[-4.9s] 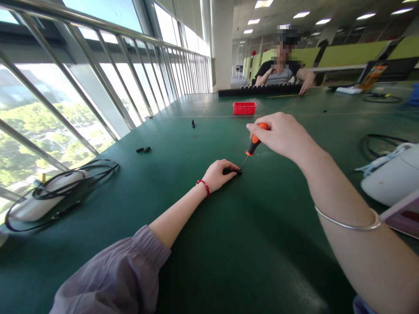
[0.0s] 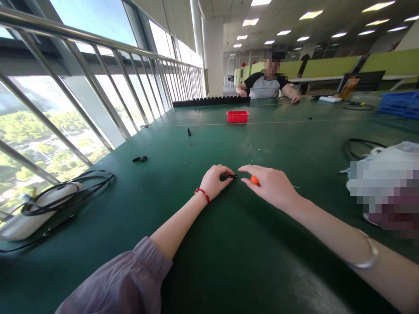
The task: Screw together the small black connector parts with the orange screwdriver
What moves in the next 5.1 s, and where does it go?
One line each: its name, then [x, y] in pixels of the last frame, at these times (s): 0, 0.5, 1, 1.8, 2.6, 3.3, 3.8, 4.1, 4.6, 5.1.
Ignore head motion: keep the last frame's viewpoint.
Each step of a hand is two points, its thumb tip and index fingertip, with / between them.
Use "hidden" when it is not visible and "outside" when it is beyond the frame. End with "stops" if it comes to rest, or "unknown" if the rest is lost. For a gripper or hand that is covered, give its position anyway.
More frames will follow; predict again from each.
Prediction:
orange and black screwdriver: [257, 181] [247, 179] [246, 179] [248, 179] [251, 175] [243, 175] stops
small black connector: [230, 176] [230, 175] [231, 174] [232, 176] [175, 175] [146, 178] stops
left hand: [231, 179]/[234, 177] [231, 177]/[233, 176] [229, 173]/[231, 172] [232, 179]/[232, 178] [180, 176]/[180, 176] [142, 176]/[140, 176] [145, 178]/[143, 177] stops
right hand: [247, 181]/[242, 172] [237, 178]/[236, 177] [235, 178]/[235, 176] [237, 178]/[234, 178] [241, 173]/[241, 169] [234, 179]/[236, 175] stops

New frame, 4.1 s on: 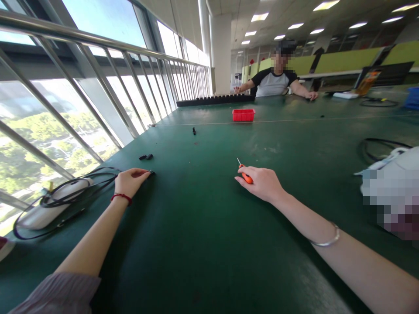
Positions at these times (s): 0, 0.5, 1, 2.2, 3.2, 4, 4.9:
orange and black screwdriver: [245, 175] [245, 175] [244, 176] [266, 193] [266, 191] [257, 158] [249, 149]
small black connector: [152, 174] [153, 173] [153, 173] [234, 173] stops
left hand: [150, 174]/[147, 174] [151, 174]/[148, 174] [151, 174]/[148, 175] [236, 176]/[239, 175] [236, 177]/[239, 176] [236, 176]/[238, 175] [231, 176]/[232, 173]
right hand: [236, 178]/[238, 174] [235, 179]/[238, 174] [236, 179]/[238, 174] [266, 199]/[265, 196] [266, 197]/[264, 195] [253, 152]/[265, 148] [245, 137]/[249, 133]

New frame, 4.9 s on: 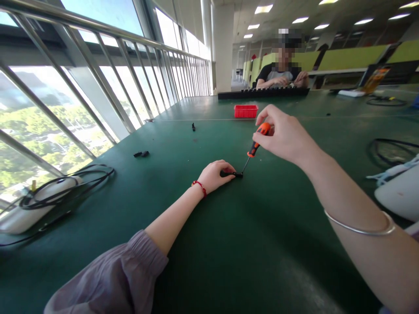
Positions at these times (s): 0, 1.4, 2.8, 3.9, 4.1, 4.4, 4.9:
small black connector: [232, 174] [241, 176] [232, 175] stops
right hand: [251, 135]/[255, 130] [251, 132]/[255, 139] [255, 135]/[258, 141] [249, 138]/[248, 128] [250, 137]/[248, 133] [248, 136]/[249, 138] [250, 135]/[253, 136]

